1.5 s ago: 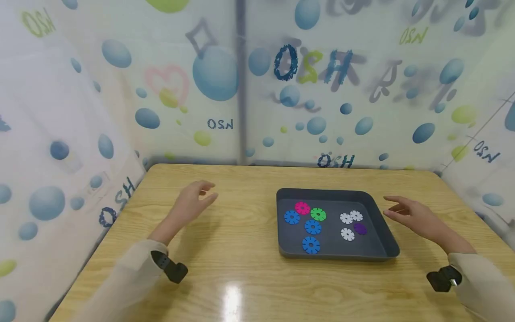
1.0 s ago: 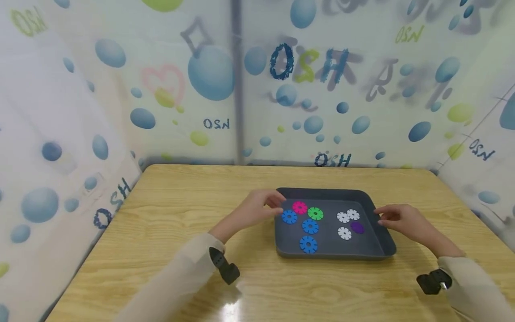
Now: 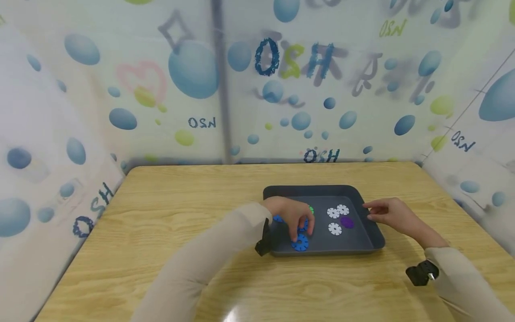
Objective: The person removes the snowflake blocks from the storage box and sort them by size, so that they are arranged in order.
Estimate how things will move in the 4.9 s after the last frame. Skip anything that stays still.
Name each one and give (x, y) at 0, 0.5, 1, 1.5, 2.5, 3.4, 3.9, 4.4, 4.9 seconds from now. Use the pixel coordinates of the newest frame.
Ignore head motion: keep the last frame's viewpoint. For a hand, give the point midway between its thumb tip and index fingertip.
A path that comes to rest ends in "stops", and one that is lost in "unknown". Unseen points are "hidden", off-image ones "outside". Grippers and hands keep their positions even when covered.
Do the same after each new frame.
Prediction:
blue snowflake block: (300, 242) (300, 242) (300, 242) (294, 238) (246, 228) (251, 225) stops
left hand: (298, 238) (296, 240) (294, 240) (292, 235) (243, 223) (248, 221) (257, 208) (291, 207) (301, 220)

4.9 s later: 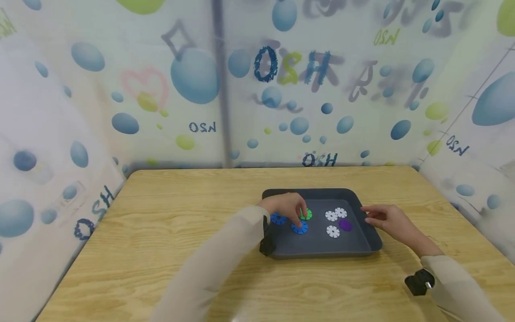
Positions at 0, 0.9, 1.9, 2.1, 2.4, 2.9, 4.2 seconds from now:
blue snowflake block: (299, 227) (300, 226) (287, 223) (274, 224) (253, 222) (229, 227) (231, 228)
left hand: (300, 222) (296, 225) (281, 217) (270, 217) (248, 217) (224, 222) (252, 208)

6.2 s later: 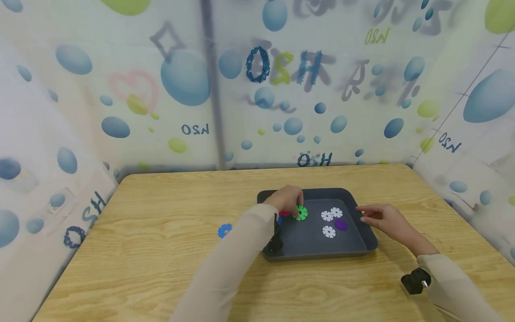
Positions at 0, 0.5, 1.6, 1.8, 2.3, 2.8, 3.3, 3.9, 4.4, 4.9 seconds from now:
green snowflake block: (300, 213) (298, 213) (251, 212) (235, 218) (208, 231) stops
left hand: (295, 212) (294, 211) (246, 209) (230, 215) (203, 229) (202, 229) (203, 226) (250, 210) (277, 212) (274, 219)

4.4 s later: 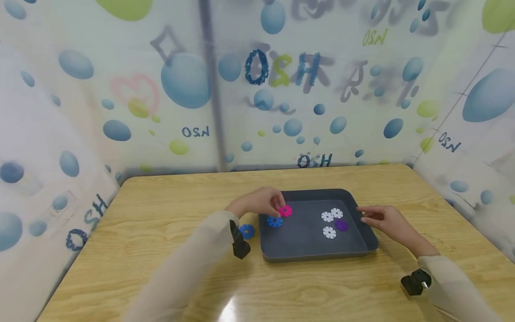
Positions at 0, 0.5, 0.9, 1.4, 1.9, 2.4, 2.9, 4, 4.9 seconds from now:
blue snowflake block: (275, 221) (275, 221) (275, 221) (276, 220) (274, 222) (273, 224) (255, 219) (196, 232) (189, 238)
left hand: (277, 212) (275, 220) (273, 220) (273, 221) (271, 219) (271, 219) (254, 215) (194, 227) (188, 232)

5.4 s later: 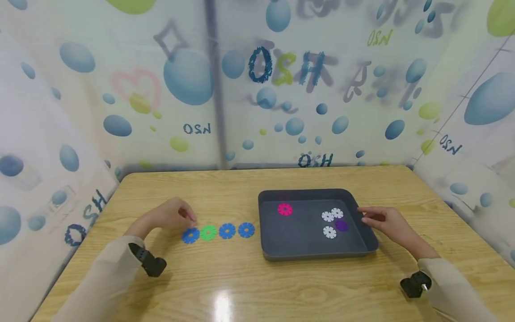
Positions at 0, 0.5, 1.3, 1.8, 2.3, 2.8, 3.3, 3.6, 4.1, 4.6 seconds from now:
pink snowflake block: (285, 209) (285, 209) (285, 209) (285, 209) (286, 210) (286, 211) (285, 213) (285, 213) (272, 212) (247, 213)
left hand: (190, 223) (225, 214) (279, 208) (282, 207) (280, 209) (280, 210) (278, 210) (277, 210) (265, 208) (240, 211)

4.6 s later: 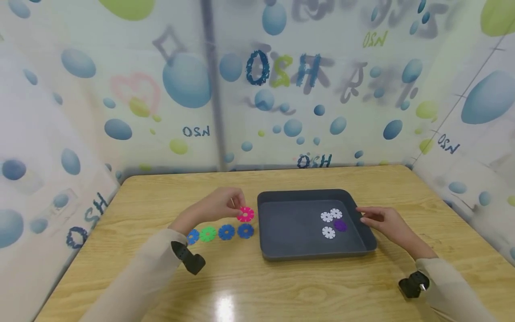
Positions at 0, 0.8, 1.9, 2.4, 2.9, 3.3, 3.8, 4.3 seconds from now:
pink snowflake block: (245, 214) (181, 228) (168, 237) stops
left hand: (239, 211) (177, 224) (164, 231) (169, 228) (216, 215) (264, 214) (297, 224) (311, 226)

